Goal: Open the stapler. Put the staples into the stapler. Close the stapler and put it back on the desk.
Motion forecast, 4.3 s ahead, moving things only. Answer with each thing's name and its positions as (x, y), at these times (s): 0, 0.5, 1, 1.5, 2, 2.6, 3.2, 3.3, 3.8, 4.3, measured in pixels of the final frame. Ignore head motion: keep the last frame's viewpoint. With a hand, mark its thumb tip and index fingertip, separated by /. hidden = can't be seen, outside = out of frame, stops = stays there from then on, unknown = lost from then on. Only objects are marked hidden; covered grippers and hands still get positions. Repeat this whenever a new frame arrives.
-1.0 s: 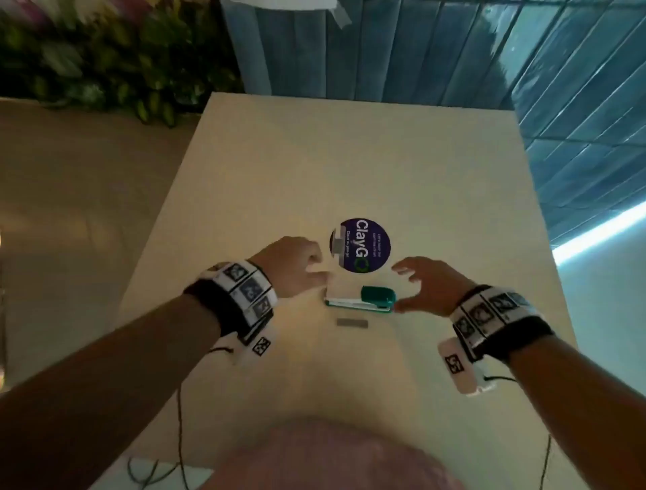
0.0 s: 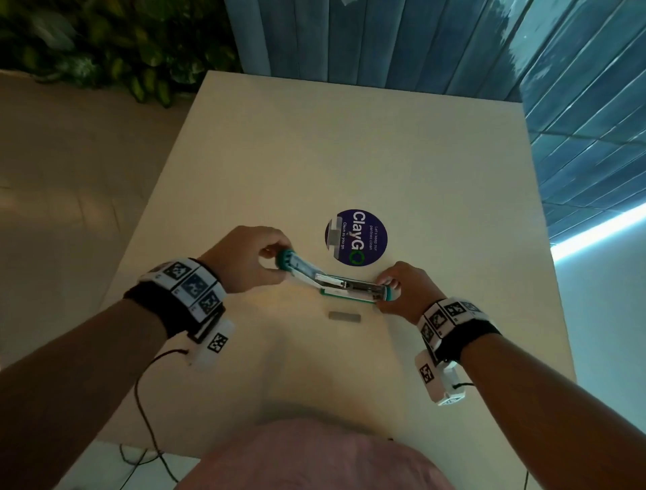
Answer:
teal and white stapler: (348, 287) (338, 289) (337, 289) (336, 287) (336, 288) (339, 290) (363, 289) (366, 291) (369, 294) (363, 292)
strip of metal staples: (344, 316) (344, 316) (342, 320) (365, 291) hidden hidden hidden hidden hidden hidden
left hand: (286, 275)/(292, 256) (271, 294)/(273, 280) (270, 295)/(272, 279) (269, 294)/(273, 279) (269, 294)/(272, 279) (270, 295)/(272, 279) (356, 292)/(361, 268) (369, 300)/(374, 279) (372, 301)/(375, 281) (337, 300)/(336, 281)
right hand: (377, 308)/(376, 287) (374, 304)/(372, 283) (343, 325)/(339, 320) (360, 292)/(358, 289) (360, 286)/(355, 287) (374, 308)/(373, 281) (377, 307)/(376, 288) stops

